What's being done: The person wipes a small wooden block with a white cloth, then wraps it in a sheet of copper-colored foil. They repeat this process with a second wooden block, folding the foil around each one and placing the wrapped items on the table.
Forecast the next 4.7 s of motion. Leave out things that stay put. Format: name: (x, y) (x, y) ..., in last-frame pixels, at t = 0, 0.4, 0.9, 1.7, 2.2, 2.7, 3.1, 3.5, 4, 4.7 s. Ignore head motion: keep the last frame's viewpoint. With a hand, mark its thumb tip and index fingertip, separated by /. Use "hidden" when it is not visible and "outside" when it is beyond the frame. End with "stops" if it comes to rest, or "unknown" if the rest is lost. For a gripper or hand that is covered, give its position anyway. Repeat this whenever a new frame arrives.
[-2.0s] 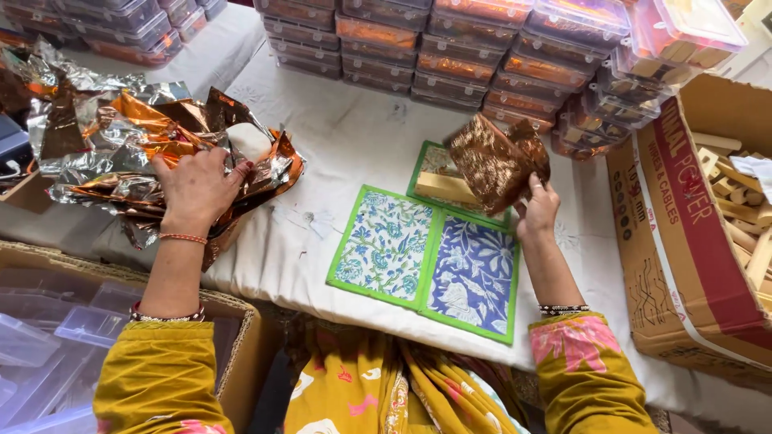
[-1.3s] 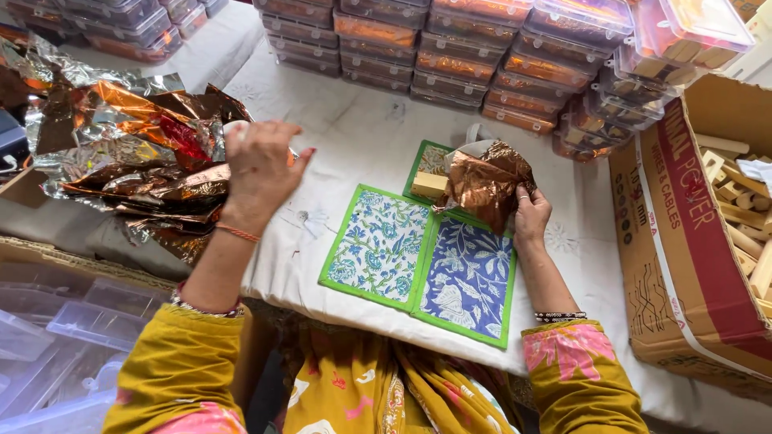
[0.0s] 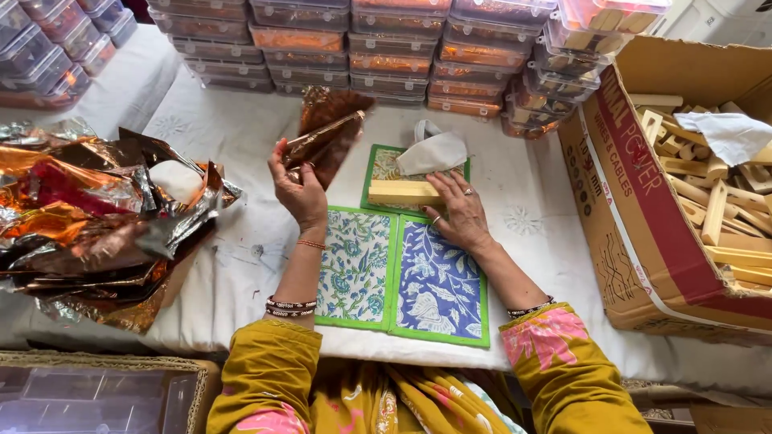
copper foil sheet: (326, 133) (309, 140) (351, 195) (225, 184) (248, 175) (435, 110) (467, 123) (485, 147) (485, 150) (477, 159)
narrow copper foil strip: hidden hidden hidden hidden hidden hidden hidden (148, 395) (148, 395) (47, 235)
left hand: (307, 163)/(284, 139) (343, 173)/(349, 152) (317, 155)/(311, 134) (161, 228)/(131, 200) (170, 228)/(133, 202) (171, 229)/(131, 205) (159, 224)/(121, 192) (108, 188)/(59, 159) (115, 331)/(74, 347) (61, 234)/(17, 205)
right hand: (426, 211)/(430, 175) (425, 208)/(436, 172) (402, 218)/(395, 189) (294, 240)/(282, 189) (284, 185)/(282, 179) (468, 141)/(473, 138) (499, 152)/(499, 149) (517, 170)/(514, 165) (509, 172)/(509, 168) (506, 176)/(507, 174)

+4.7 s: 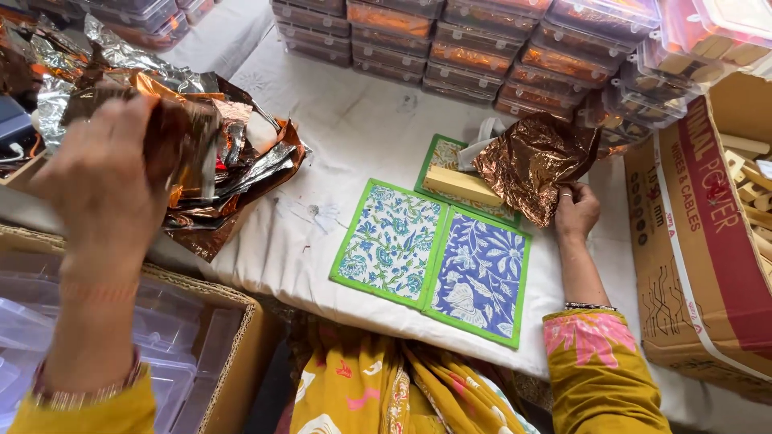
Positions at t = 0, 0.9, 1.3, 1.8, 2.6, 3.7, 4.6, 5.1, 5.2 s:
copper foil sheet: (538, 164) (557, 100) stops
small wooden block: (462, 187) (462, 187) (462, 187) (462, 187) (462, 187) (462, 187) (462, 187) (483, 188) (481, 188)
smooth white stone: (261, 129) (261, 129) (257, 132) (243, 134) (215, 138) (219, 130) stops
left hand: (169, 145)/(144, 110) (243, 159)/(208, 133) (249, 165)/(213, 138) (252, 166)/(221, 148) (244, 177)/(238, 155) (253, 170)/(226, 170) (295, 98)/(264, 73) (473, 171)/(466, 153) (467, 164)/(462, 149)
right hand: (565, 186)/(567, 184) (482, 112)/(482, 103) (243, 120)/(226, 108) (238, 123)/(241, 103) (226, 148)/(201, 113) (441, 119)/(447, 104) (537, 177)/(542, 173) (540, 177)/(547, 169) (540, 177)/(549, 168)

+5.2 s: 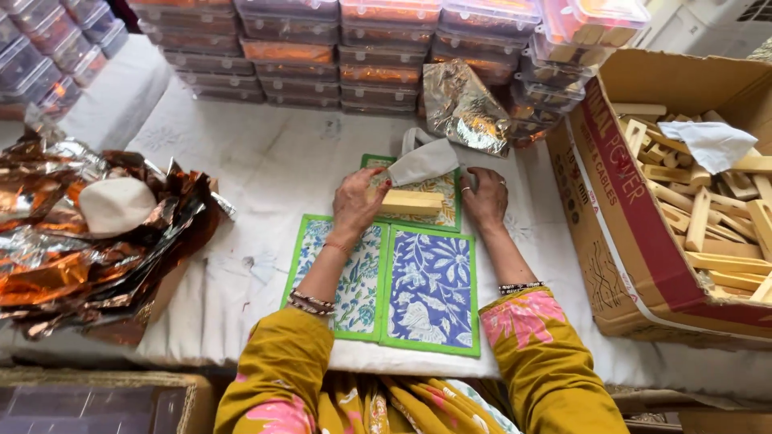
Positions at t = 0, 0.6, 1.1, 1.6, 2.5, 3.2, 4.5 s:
copper foil sheet: (464, 107) (464, 107) (464, 107) (464, 107) (464, 107) (450, 106) (374, 144)
white cloth strip: (422, 159) (424, 158) (503, 169) (506, 176) (539, 165) (530, 171) (530, 171)
left hand: (388, 183)/(381, 169) (387, 184)/(380, 176) (388, 185)/(384, 180) (389, 186)/(383, 180) (391, 189)/(386, 180) (388, 183)/(383, 175) (400, 188)/(372, 152)
right hand: (464, 179)/(470, 169) (439, 184)/(430, 180) (547, 163)/(563, 159) (475, 183)/(479, 175) (510, 182)/(515, 177) (444, 142)/(444, 141) (433, 186)/(419, 173)

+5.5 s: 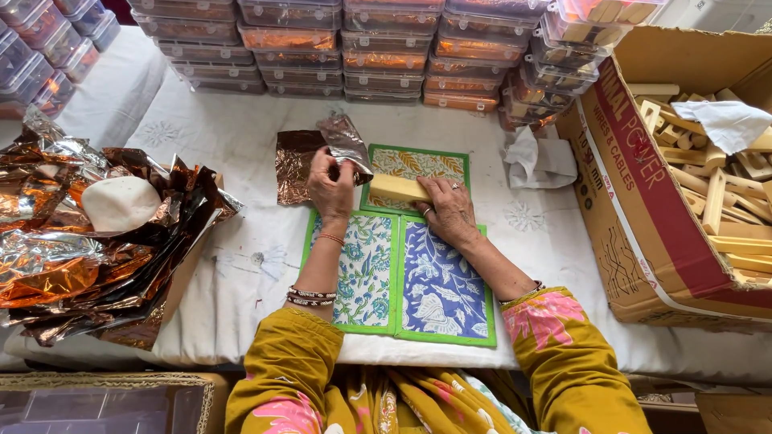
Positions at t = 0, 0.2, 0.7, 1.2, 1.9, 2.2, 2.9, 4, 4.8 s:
copper foil sheet: (320, 159) (321, 159) (365, 203) (345, 200) (350, 145) (356, 185) (393, 190) (409, 166) (409, 157)
small wooden block: (398, 189) (418, 170) (442, 161) (442, 160) (444, 159) (443, 159) (411, 171) (409, 193) (418, 194)
left hand: (345, 160)/(343, 164) (354, 164)/(355, 165) (438, 235)/(421, 193) (403, 194)/(401, 190) (309, 151)/(334, 140) (296, 157)/(308, 150) (370, 177)/(332, 135) (397, 200)/(398, 181) (405, 210)/(407, 201)
right hand: (415, 206)/(420, 177) (430, 191)/(441, 167) (448, 182)/(460, 162) (448, 179)/(461, 162) (446, 178)/(462, 162) (447, 177)/(462, 160) (429, 188)/(434, 162) (422, 210)/(420, 183) (419, 203)/(421, 182)

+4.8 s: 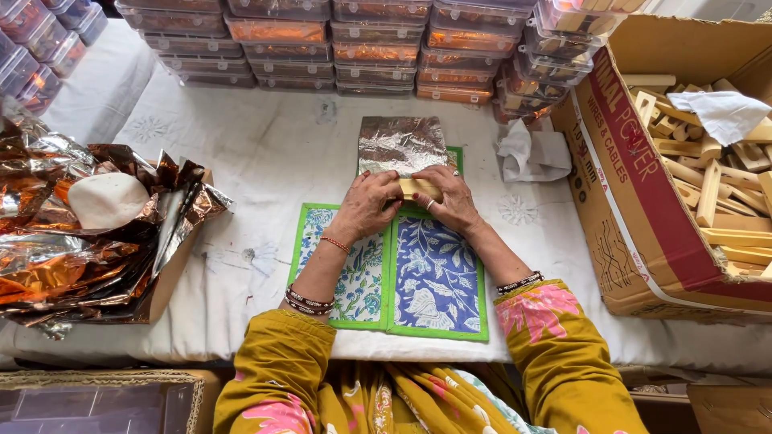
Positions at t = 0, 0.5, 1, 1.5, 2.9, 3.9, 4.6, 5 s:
copper foil sheet: (403, 151) (401, 143) (402, 150) (404, 169) (403, 163) (403, 168) (402, 172) (400, 181)
left hand: (400, 205)/(401, 195) (387, 194)/(385, 180) (379, 179)/(377, 180) (385, 181)/(382, 176) (384, 182)/(376, 180) (378, 179)/(375, 167) (376, 191)/(377, 176) (376, 181)/(372, 179)
right hand: (413, 197)/(415, 176) (423, 197)/(417, 178) (427, 178)/(430, 180) (445, 173)/(446, 167) (436, 172)/(438, 177) (425, 177)/(426, 180) (423, 190)/(420, 177) (424, 178)/(424, 177)

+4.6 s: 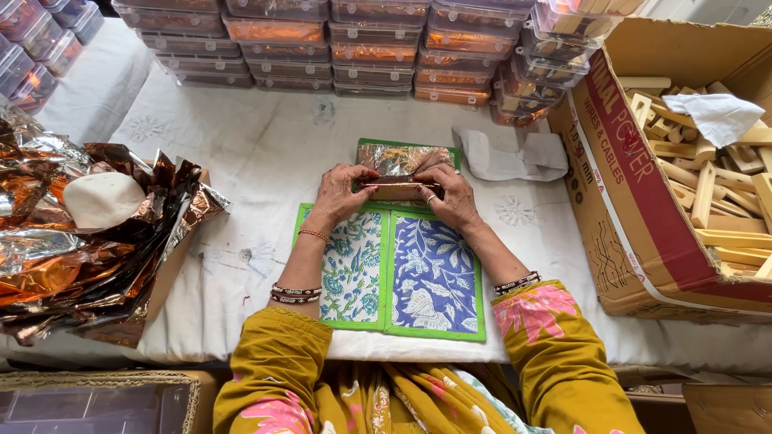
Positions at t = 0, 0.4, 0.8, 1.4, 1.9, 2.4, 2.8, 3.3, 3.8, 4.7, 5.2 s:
copper foil sheet: (401, 171) (398, 180) (399, 183) (397, 187) (395, 186) (395, 189) (398, 190) (395, 190) (396, 188) (395, 181) (394, 180)
right hand: (421, 189)/(419, 177) (423, 177)/(422, 176) (439, 167)/(441, 168) (423, 180)/(423, 177) (428, 175)/(429, 171) (421, 183)/(420, 177) (425, 178)/(426, 178) (418, 189)/(416, 178) (423, 177)/(422, 173) (421, 179)/(420, 171) (423, 196)/(413, 172)

